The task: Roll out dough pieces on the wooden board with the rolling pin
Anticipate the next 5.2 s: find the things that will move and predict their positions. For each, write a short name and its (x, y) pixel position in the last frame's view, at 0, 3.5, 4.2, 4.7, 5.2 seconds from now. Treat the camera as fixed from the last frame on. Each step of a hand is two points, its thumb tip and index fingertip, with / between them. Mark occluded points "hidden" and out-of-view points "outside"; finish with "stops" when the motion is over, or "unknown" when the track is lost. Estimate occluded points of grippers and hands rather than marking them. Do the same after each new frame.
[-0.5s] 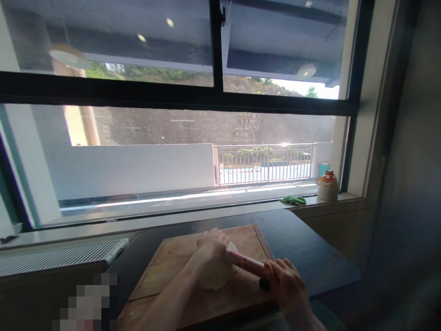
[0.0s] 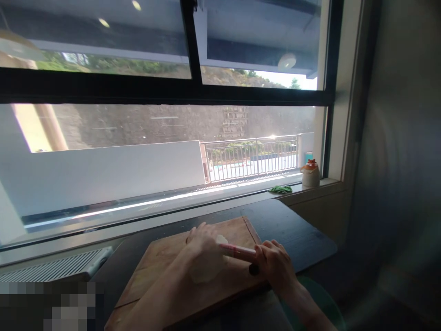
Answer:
wooden rolling pin: (231, 251) (215, 277) (216, 278) (223, 264) (219, 271)
left hand: (223, 252)/(220, 242) (199, 238)/(198, 232) unknown
right hand: (258, 248)/(259, 261) (241, 294)/(243, 297) (244, 294)/(245, 292) (255, 269)/(257, 281) (256, 274)/(257, 279)

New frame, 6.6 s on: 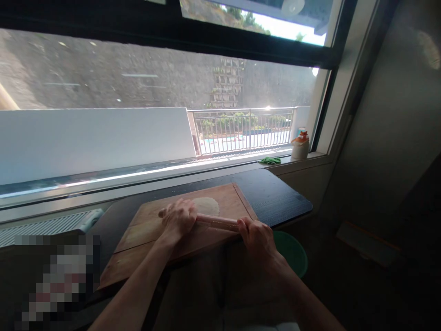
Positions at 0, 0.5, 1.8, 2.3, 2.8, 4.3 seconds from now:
wooden rolling pin: (208, 221) (212, 218) (211, 220) (206, 214) (195, 216) (187, 215)
left hand: (194, 206)/(194, 208) (203, 198)/(201, 202) (194, 208)/(194, 210) (194, 205)/(193, 209) (182, 220)/(181, 216) (163, 218)/(160, 214)
right hand: (242, 221)/(243, 230) (244, 220)/(244, 229) (240, 223)/(242, 226) (230, 199)/(234, 205) unknown

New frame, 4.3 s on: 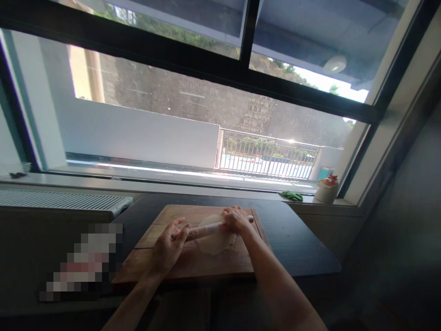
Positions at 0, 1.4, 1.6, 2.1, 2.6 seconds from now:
wooden rolling pin: (206, 230) (211, 239) (211, 238) (200, 231) (200, 234)
left hand: (189, 227)/(185, 221) (197, 240)/(195, 232) (197, 246)/(196, 236) (188, 238)/(194, 229) (188, 237)/(189, 234)
right hand: (225, 213)/(224, 217) (234, 220)/(231, 220) (228, 212)/(225, 212) (202, 211)/(198, 210) (203, 218)/(198, 215)

